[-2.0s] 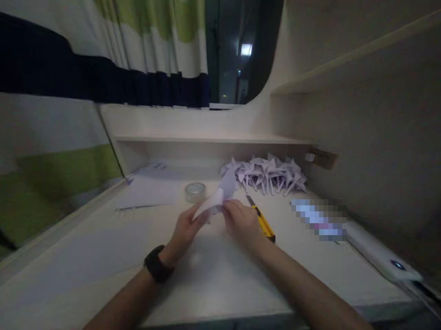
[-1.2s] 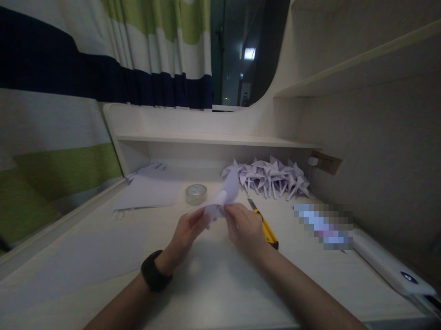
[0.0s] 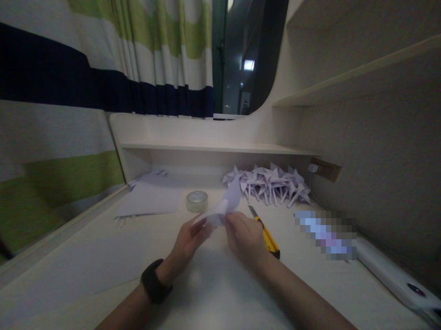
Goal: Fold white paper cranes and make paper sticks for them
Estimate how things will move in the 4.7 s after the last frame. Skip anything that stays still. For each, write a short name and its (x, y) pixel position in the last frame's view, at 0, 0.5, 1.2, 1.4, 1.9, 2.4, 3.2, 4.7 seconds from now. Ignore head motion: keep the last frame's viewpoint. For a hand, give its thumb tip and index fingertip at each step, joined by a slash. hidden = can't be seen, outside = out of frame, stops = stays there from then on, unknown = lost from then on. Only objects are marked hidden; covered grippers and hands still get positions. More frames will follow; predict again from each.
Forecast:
white paper pinwheel: (223, 207) (223, 209) (225, 211) (224, 213) (217, 220) (217, 226) (213, 219) (217, 221)
left hand: (213, 225)/(217, 227) (217, 229)/(218, 210) (216, 231)/(218, 212) (216, 232)/(218, 213) (210, 218)/(211, 220) (212, 222)/(213, 228) stops
right hand: (228, 222)/(224, 220) (226, 223)/(223, 224) (226, 219)/(225, 225) (226, 219)/(223, 223) (220, 222)/(219, 225) (223, 223)/(222, 228) (221, 229)/(217, 225) (220, 227)/(218, 227)

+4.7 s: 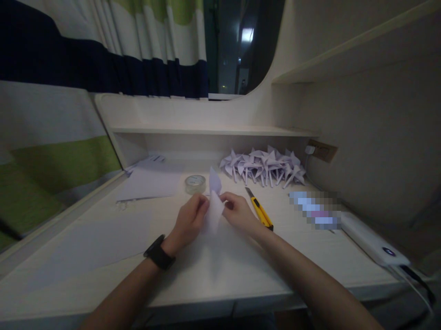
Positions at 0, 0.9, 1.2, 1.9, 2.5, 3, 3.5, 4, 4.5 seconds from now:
white paper pinwheel: (214, 201) (214, 206) (214, 206) (215, 208) (217, 208) (218, 208) (256, 178) (260, 184) (254, 189)
rolled white paper stick: hidden hidden hidden hidden hidden hidden (224, 196) (235, 200) (215, 220)
left hand: (208, 202)/(208, 207) (209, 204)/(206, 213) (208, 205)/(206, 212) (208, 204)/(206, 211) (207, 205)/(205, 212) (209, 207)/(208, 211) (219, 199)/(219, 199) (231, 199)/(231, 202) (209, 228)/(225, 226)
right hand: (217, 206)/(216, 207) (217, 209)/(216, 210) (217, 209)/(215, 210) (219, 214)/(216, 212) (217, 211)/(212, 207) (218, 213)/(214, 209) (257, 185)/(257, 181) (262, 190)/(260, 184) (257, 194)/(253, 187)

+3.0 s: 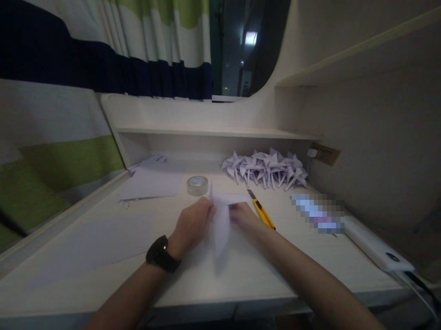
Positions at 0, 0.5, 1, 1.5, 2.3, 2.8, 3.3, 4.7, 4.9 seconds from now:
white paper pinwheel: (220, 209) (259, 180) (263, 186) (256, 191) (247, 197) (240, 198) (237, 202) stops
rolled white paper stick: hidden (226, 197) (237, 201) (217, 221) (215, 215) (214, 211) (216, 219) (217, 222) (210, 221)
left hand: (212, 208)/(210, 212) (221, 200)/(221, 201) (233, 200)/(233, 203) (211, 229)/(227, 228) (216, 210)/(216, 212) (224, 194)/(227, 197) (231, 201)/(235, 198) (230, 199)/(237, 200) (230, 200)/(234, 204)
right hand: (220, 214)/(216, 211) (259, 187)/(259, 183) (264, 192)/(263, 186) (259, 196)/(255, 189) (250, 200)/(247, 196) (243, 199)/(243, 203) (242, 205)/(237, 204) (243, 203)/(241, 206) (243, 204)/(242, 210)

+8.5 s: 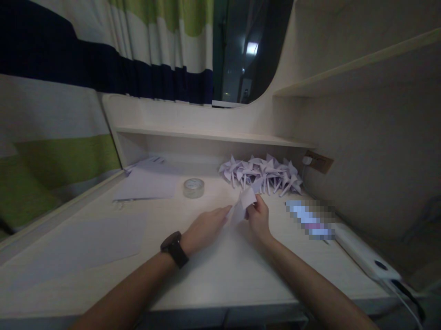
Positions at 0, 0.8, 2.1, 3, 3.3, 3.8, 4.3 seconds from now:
white paper pinwheel: (243, 203) (233, 182) (216, 176) (217, 177) (220, 178) (230, 158) (243, 159)
rolled white paper stick: (228, 223) (222, 211) (219, 206) (223, 202) (224, 202) (230, 177) (243, 176)
left hand: (229, 219)/(235, 212) (226, 208)/(229, 206) (221, 209)/(223, 204) (214, 196)/(215, 198) (219, 202)/(219, 203) (217, 215)/(220, 213) (217, 216)/(220, 218)
right hand: (246, 200)/(246, 203) (233, 206)/(231, 203) (224, 214)/(223, 214) (227, 216)/(225, 220) (226, 215)/(225, 219) (229, 184)/(229, 188) (241, 184)/(240, 186)

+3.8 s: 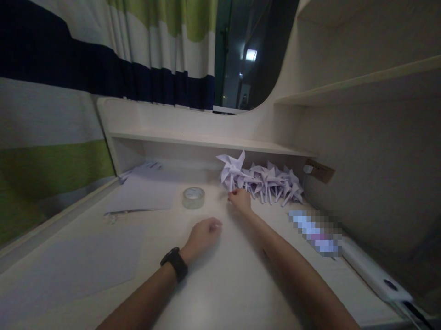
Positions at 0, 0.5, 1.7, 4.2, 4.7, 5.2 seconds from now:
white paper pinwheel: (234, 168) (245, 170) (240, 169) (239, 173) stops
rolled white paper stick: (231, 186) (244, 184) (236, 180) hidden hidden hidden
white paper sheet: (69, 268) (69, 268) (69, 268) hidden (223, 221) (225, 236)
right hand: (231, 193)/(230, 197) (242, 192)/(241, 195) (233, 186)/(239, 185) (211, 220)/(212, 224) (232, 205)/(226, 206) (226, 228)/(223, 221)

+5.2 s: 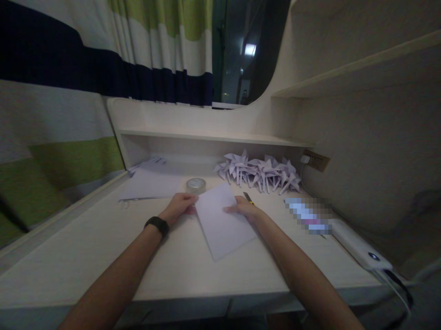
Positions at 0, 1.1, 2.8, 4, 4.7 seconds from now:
white paper sheet: (225, 220) (221, 208) (211, 206) (217, 230) (219, 229)
right hand: (225, 211)/(223, 206) (229, 208)/(223, 200) (224, 205)/(217, 195) (218, 204)/(222, 195) (222, 197)/(224, 198)

